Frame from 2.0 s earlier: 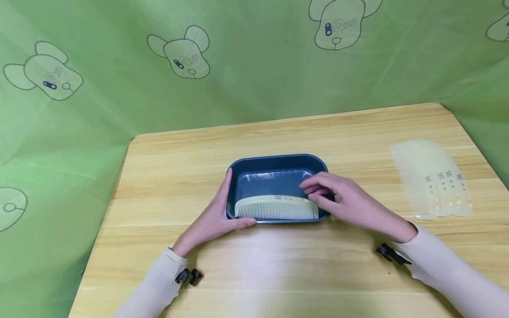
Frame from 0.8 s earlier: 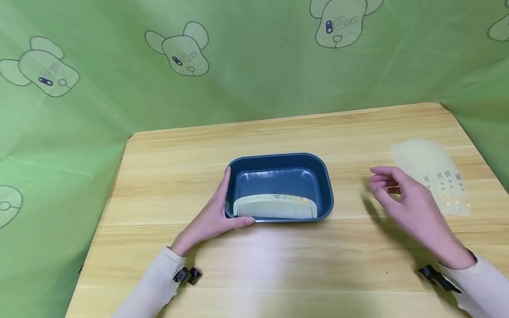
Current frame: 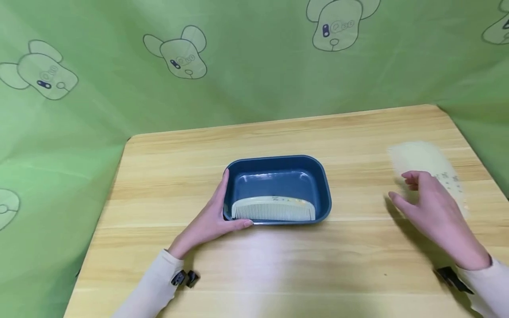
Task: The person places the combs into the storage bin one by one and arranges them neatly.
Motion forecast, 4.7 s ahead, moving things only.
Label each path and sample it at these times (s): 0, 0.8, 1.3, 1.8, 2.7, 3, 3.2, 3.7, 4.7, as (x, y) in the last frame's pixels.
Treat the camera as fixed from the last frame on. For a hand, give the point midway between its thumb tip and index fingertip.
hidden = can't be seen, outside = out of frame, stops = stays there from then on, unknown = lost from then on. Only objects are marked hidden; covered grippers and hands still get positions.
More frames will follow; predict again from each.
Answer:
pale translucent comb: (406, 168) (407, 178) (394, 175) (373, 173) (316, 173) (304, 180) (298, 182) (284, 188) (275, 201)
right hand: (407, 184) (426, 186) (417, 177) (400, 174) (348, 175) (339, 178) (334, 180) (321, 184) (308, 192)

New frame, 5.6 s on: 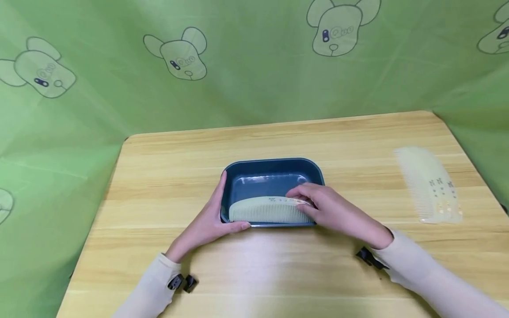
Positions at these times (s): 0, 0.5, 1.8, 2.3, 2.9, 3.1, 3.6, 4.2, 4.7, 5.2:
pale translucent comb: (419, 184) (419, 184) (419, 184) (419, 184) (419, 184) (419, 184) (419, 184) (414, 175) (413, 178) (391, 172)
right hand: (302, 201) (300, 204) (329, 186) (372, 179) (403, 178) (412, 179) (422, 188) (433, 191) (438, 181) (412, 175)

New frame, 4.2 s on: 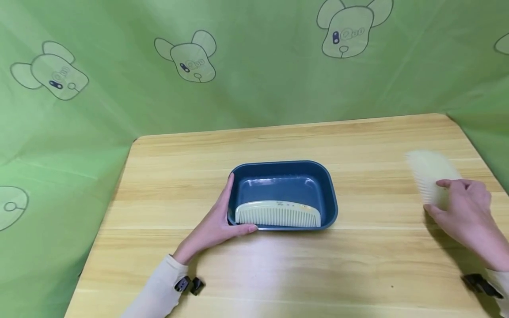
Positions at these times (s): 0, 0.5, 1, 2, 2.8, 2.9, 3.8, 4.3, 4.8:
pale translucent comb: (429, 182) (428, 185) (406, 179) (336, 184) (300, 193) (297, 192) (281, 210) (280, 213) (279, 213)
right hand: (445, 196) (451, 186) (424, 179) (363, 181) (331, 189) (328, 189) (308, 199) (306, 202) (303, 205)

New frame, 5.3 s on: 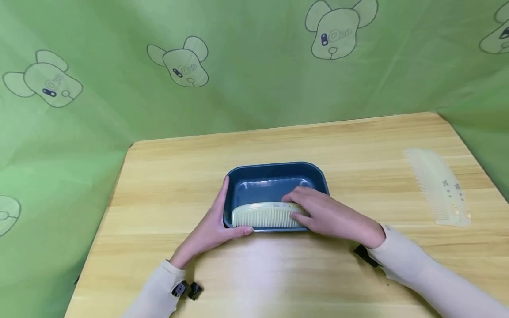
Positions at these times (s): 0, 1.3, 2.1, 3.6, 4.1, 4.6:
pale translucent comb: (430, 185) (430, 185) (430, 185) (429, 181) (425, 181) (398, 173)
right hand: (298, 206) (358, 180) (409, 179) (452, 189) (450, 182) (421, 180)

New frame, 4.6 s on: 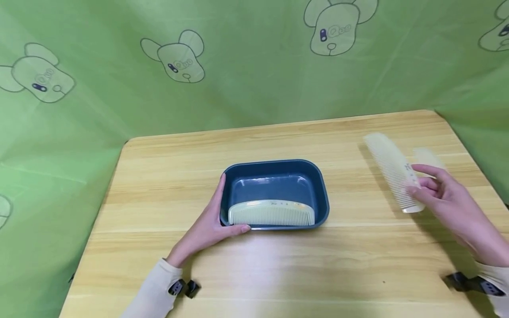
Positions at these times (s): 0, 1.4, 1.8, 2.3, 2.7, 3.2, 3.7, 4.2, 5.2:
pale translucent comb: (395, 171) (319, 178) (300, 181) (279, 192) (273, 200) (271, 211) stops
right hand: (418, 178) (353, 180) (336, 183) (313, 190) (307, 195) (305, 201) (303, 203) (302, 203) (333, 185)

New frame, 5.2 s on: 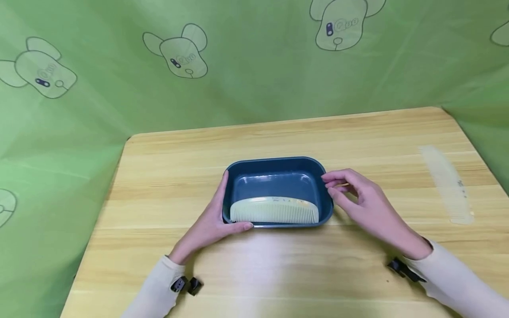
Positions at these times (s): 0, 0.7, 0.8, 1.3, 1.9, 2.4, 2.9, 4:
pale translucent comb: (449, 184) (449, 184) (449, 184) (449, 184) (449, 184) (449, 184) hidden (420, 177)
right hand: (337, 184) (382, 177) (392, 175) (428, 173) (457, 177) (463, 183) unknown

